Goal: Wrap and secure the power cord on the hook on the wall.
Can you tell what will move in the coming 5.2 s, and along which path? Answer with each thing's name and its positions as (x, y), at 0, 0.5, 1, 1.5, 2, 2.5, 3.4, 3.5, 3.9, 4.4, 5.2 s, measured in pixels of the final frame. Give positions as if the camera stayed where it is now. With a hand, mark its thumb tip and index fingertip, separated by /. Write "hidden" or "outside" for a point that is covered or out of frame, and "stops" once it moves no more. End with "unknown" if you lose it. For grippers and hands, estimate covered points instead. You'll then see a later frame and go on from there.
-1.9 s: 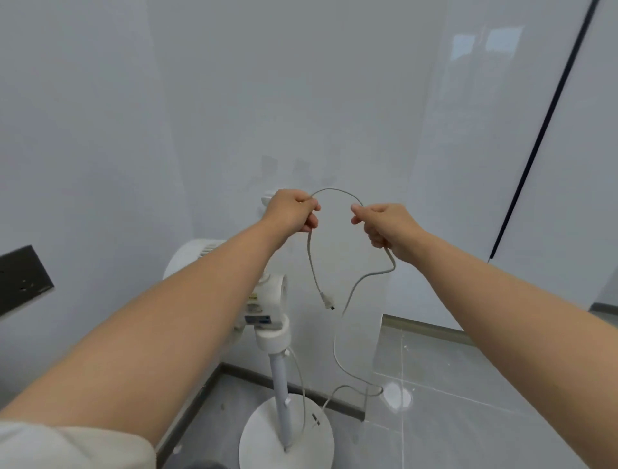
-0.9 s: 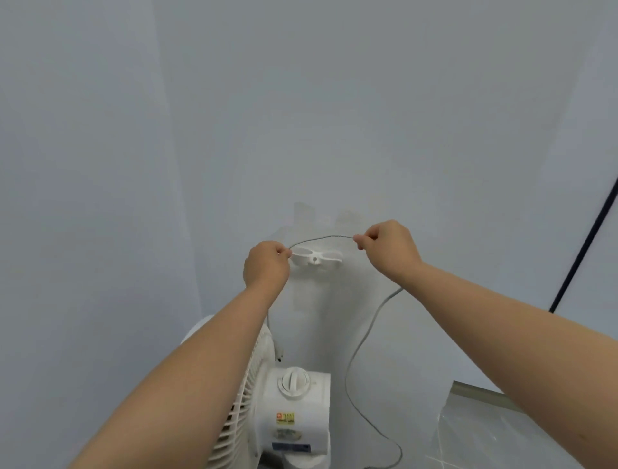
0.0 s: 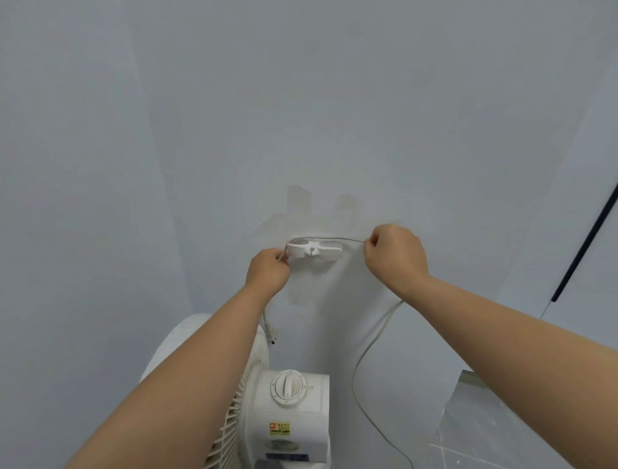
white power cord with plug: (389, 315) (384, 312) (398, 316) (404, 330) (377, 314) (372, 313) (366, 285) (353, 289) (328, 291) (309, 290) (282, 318)
left hand: (282, 260)/(288, 266) (297, 264)/(298, 272) (291, 276)/(294, 278) (288, 272)/(297, 284) (295, 271)/(304, 279) (296, 274)/(305, 278) (296, 272)/(290, 266) (295, 272)/(291, 266) (293, 271)/(297, 266) (310, 280)/(310, 275) (313, 280)/(309, 288)
right hand: (377, 238)/(381, 252) (393, 234)/(392, 245) (401, 236)/(399, 248) (423, 251)/(425, 231) (353, 247)/(351, 249) (358, 254)/(349, 257) (392, 304)/(385, 295) (392, 352)/(384, 327) (354, 319)/(340, 319) (305, 304)/(301, 325) (320, 302)/(332, 314)

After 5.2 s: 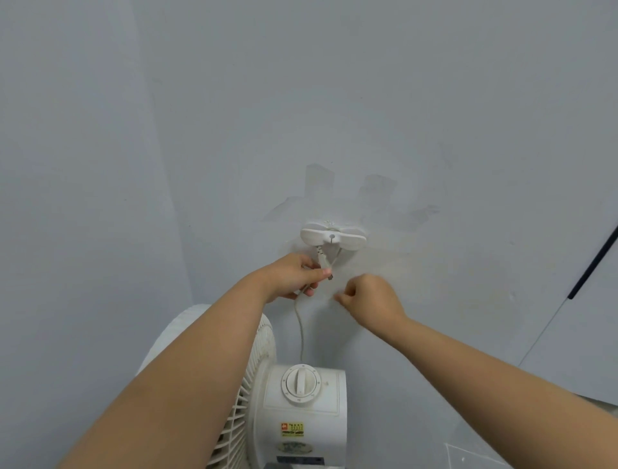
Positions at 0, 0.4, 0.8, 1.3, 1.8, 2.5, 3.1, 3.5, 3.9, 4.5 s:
white power cord with plug: (297, 311) (283, 303) (281, 302) (282, 296) (281, 276) (278, 272) (310, 244) (379, 269) (388, 292) (378, 291)
left hand: (332, 270)/(327, 278) (316, 270)/(311, 280) (300, 271)/(309, 276) (288, 233)/(295, 241) (290, 218)/(297, 226) (294, 216)/(297, 235) (296, 253)/(301, 255) (306, 244)/(298, 240) (321, 251)/(317, 247) (322, 257)/(319, 259)
right hand: (337, 294)/(351, 307) (343, 248)/(323, 225) (363, 268)/(322, 253) (363, 270)/(329, 259) (344, 234)/(326, 225) (324, 214)/(318, 218) (338, 215)/(334, 224) (365, 217)/(361, 218) (379, 238)/(382, 241) (376, 255)/(376, 255)

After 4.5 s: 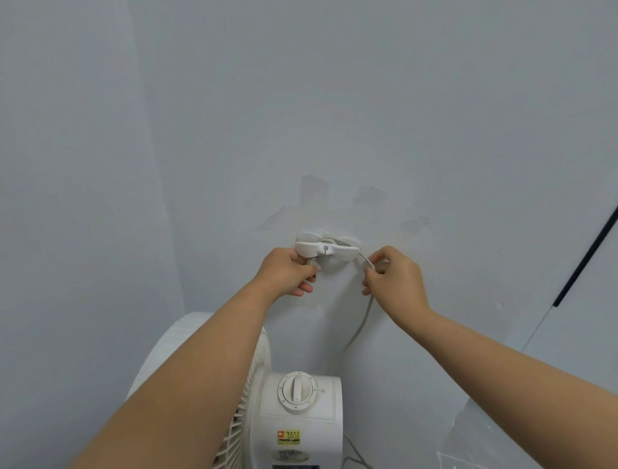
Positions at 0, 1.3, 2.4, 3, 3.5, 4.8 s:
white power cord with plug: (371, 302) (365, 290) (346, 287) (360, 277) (342, 297) (282, 308)
left hand: (316, 268)/(313, 269) (311, 295)/(310, 305) (315, 283)/(312, 283) (312, 293)/(321, 297) (326, 289)/(329, 289) (318, 284)/(311, 293)
right hand: (370, 266)/(369, 266) (355, 242)/(353, 234) (354, 300)/(354, 308) (360, 284)/(360, 272) (342, 317)/(337, 326) (324, 268)/(337, 288)

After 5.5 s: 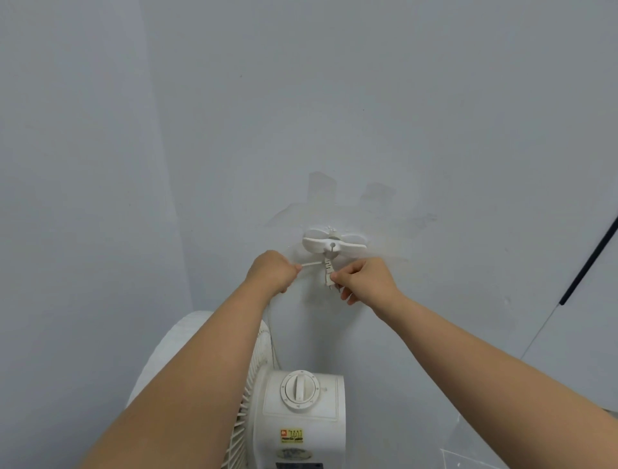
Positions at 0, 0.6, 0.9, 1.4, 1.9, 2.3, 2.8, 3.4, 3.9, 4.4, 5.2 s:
white power cord with plug: (309, 265) (286, 290) (282, 285) (277, 277) (279, 249) (360, 270) (399, 303) (357, 275) (347, 286) (332, 292) (303, 317)
left hand: (296, 266)/(291, 280) (285, 235)/(297, 235) (289, 228)/(300, 229) (285, 228)/(304, 233) (278, 233)/(287, 239) (286, 238)/(293, 238) (294, 243)/(304, 235) (294, 248)/(302, 243) (309, 266)/(312, 259) (305, 275)/(309, 269) (311, 295)/(318, 305)
right hand: (333, 277)/(337, 286) (337, 271)/(339, 283) (343, 251)/(346, 254) (329, 228)/(310, 217) (337, 236)/(310, 239) (341, 242)/(336, 231) (371, 238)/(370, 245) (360, 280)/(351, 289) (346, 293)/(338, 306) (326, 315)/(320, 333) (309, 331)/(316, 344)

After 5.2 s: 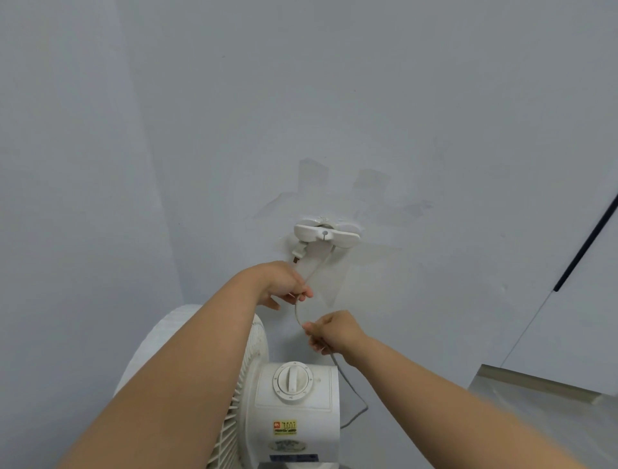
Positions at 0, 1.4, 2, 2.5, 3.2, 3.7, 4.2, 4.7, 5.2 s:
white power cord with plug: (296, 309) (272, 277) (265, 273) (316, 257) (396, 277) (373, 296) (343, 263) (336, 272) (314, 282)
left hand: (305, 287)/(312, 297) (281, 215)/(289, 226) (276, 209)/(285, 226) (291, 221)/(303, 240) (284, 241)/(294, 242) (299, 253)/(310, 250) (309, 258)/(319, 254) (311, 262)/(322, 257) (307, 269)/(320, 256)
right hand: (303, 324)/(311, 337) (342, 256)/(322, 233) (306, 227)/(299, 216) (338, 215)/(328, 213) (370, 221)/(368, 232) (370, 237)/(364, 262) (347, 265)/(342, 283) (334, 284)/(330, 302) (316, 296)/(308, 303)

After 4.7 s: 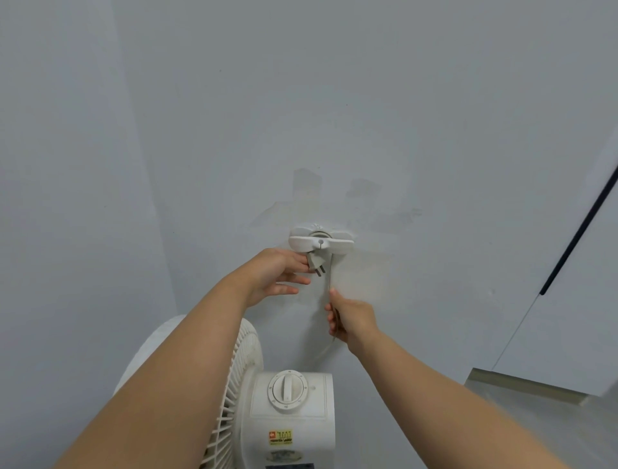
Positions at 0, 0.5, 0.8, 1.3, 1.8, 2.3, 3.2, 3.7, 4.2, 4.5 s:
white power cord with plug: (330, 278) (309, 289) (306, 291) (294, 300) (284, 299) (270, 296) (271, 283) (268, 279) (278, 271) (276, 270)
left hand: (306, 269)/(317, 264) (302, 276)/(315, 263) (306, 276)/(312, 263) (303, 268)/(315, 267) (301, 273)/(310, 281) (283, 253)/(280, 270) (277, 236)/(294, 230) (280, 226)/(288, 231) (279, 229)/(290, 234) (290, 231)/(298, 240)
right hand: (328, 291)/(325, 309) (311, 303)/(303, 310) (292, 304)/(298, 328) (322, 293)/(319, 304) (314, 272)/(314, 280) (326, 271)/(332, 287) (332, 270)/(334, 283) (327, 239)/(323, 241) (332, 230)/(316, 229) (326, 222)/(320, 241)

